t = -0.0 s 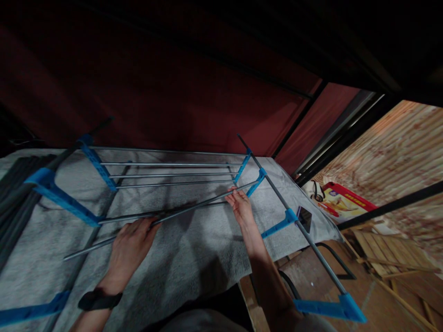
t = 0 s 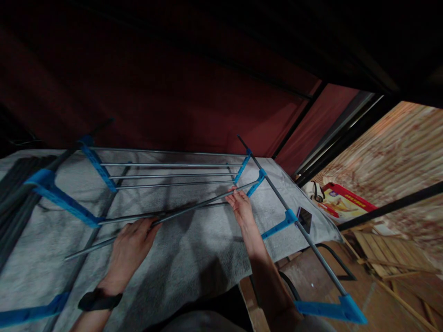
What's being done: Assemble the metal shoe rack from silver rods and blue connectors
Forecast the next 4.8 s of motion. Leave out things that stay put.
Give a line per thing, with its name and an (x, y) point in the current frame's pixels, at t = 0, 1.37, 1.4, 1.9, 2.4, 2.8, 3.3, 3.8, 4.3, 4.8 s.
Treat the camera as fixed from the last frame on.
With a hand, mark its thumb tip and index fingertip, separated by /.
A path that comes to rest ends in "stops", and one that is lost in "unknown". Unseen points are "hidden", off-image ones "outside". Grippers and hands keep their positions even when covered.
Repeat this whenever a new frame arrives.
silver metal rod: (176, 213) (172, 202) (172, 201) (177, 195) (186, 202) (191, 202) (189, 202) (191, 203) (181, 203) (182, 202)
left hand: (160, 227)/(158, 223) (160, 209)/(159, 206) (160, 208)/(159, 205) (155, 203)/(156, 200) (161, 209)/(162, 207) (165, 210)/(166, 206) (163, 209)/(163, 207) (160, 211)/(163, 208) (176, 208)/(182, 201) (186, 206)/(193, 202)
right hand: (234, 191)/(234, 191) (237, 184)/(239, 186) (237, 184)/(239, 186) (233, 189)/(237, 191) (232, 196)/(235, 198) (234, 196)/(237, 199) (231, 196)/(235, 197) (230, 199)/(234, 201) (229, 198)/(232, 201) (227, 197)/(229, 199)

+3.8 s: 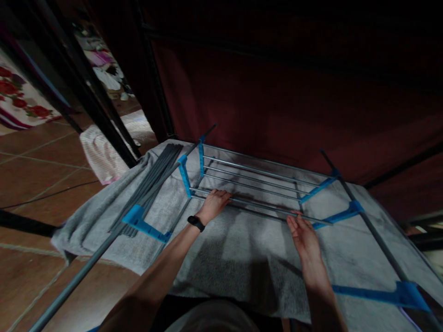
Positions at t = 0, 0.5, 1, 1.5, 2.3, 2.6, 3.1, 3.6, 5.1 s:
silver metal rod: (253, 204) (245, 200) (246, 200) (243, 200) (242, 200) (241, 199) (241, 199) (240, 199) (238, 198)
left hand: (228, 201)/(230, 199) (241, 204)/(246, 199) (248, 205)/(253, 203) stops
right hand: (296, 217)/(299, 220) (294, 215)/(296, 219) (291, 213)/(292, 216) (316, 226)/(324, 224) (331, 218)/(319, 219) (335, 216)/(320, 218) (338, 218)/(320, 217) (323, 221)/(314, 217) (312, 222)/(311, 217)

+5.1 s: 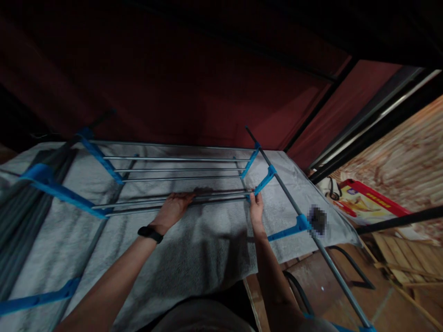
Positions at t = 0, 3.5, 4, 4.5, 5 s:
left hand: (190, 201)/(198, 195) (103, 205)/(108, 206) (128, 212)/(129, 203) (146, 206)/(149, 201) (146, 206)/(149, 202)

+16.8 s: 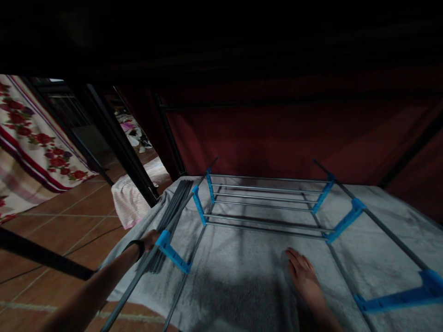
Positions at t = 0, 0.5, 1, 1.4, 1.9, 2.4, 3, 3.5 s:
silver metal rod: hidden hidden (227, 155) (267, 161) (262, 227) (258, 250) (264, 255) (254, 253)
right hand: (290, 266)/(283, 256) (291, 265)/(284, 254) (293, 264)/(285, 253) (294, 263)/(285, 252) (295, 261)/(289, 253) (314, 261)/(313, 259) stops

